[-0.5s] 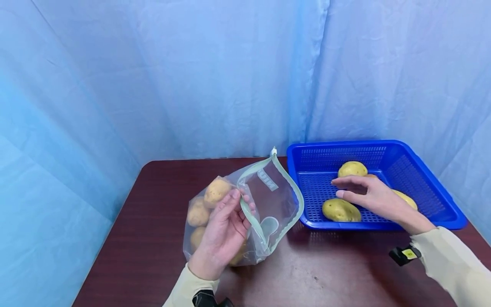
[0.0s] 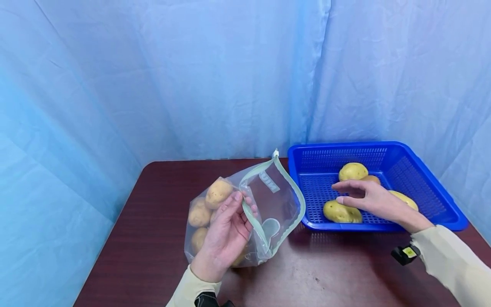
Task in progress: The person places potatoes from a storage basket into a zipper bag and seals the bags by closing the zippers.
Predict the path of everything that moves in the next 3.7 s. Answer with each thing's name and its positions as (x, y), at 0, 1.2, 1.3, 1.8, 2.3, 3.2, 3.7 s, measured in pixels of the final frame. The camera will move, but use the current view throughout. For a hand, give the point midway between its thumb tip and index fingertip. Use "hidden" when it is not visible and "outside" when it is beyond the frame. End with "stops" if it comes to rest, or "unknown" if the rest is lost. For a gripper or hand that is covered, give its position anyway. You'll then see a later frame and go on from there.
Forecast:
lumpy yellow potato: (343, 212) (343, 212) (343, 212) (343, 211) (344, 211) (342, 194) (339, 189)
right hand: (338, 193) (337, 202) (337, 203) (335, 205) (337, 207) (339, 189) (340, 183)

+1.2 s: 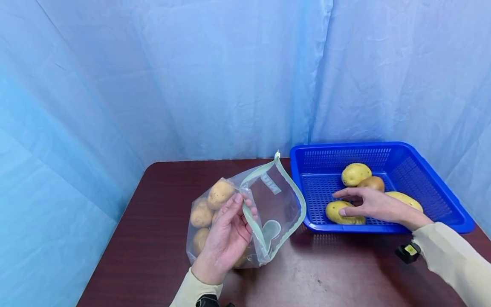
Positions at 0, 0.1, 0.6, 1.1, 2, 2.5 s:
lumpy yellow potato: (345, 213) (345, 213) (346, 213) (346, 213) (345, 196) (341, 191)
right hand: (339, 203) (339, 204) (338, 207) (339, 208) (341, 190) (342, 185)

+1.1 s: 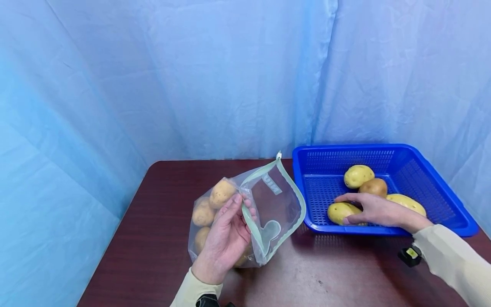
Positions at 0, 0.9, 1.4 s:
lumpy yellow potato: (348, 214) (346, 197) (342, 192)
right hand: (341, 210) (343, 191) (343, 186)

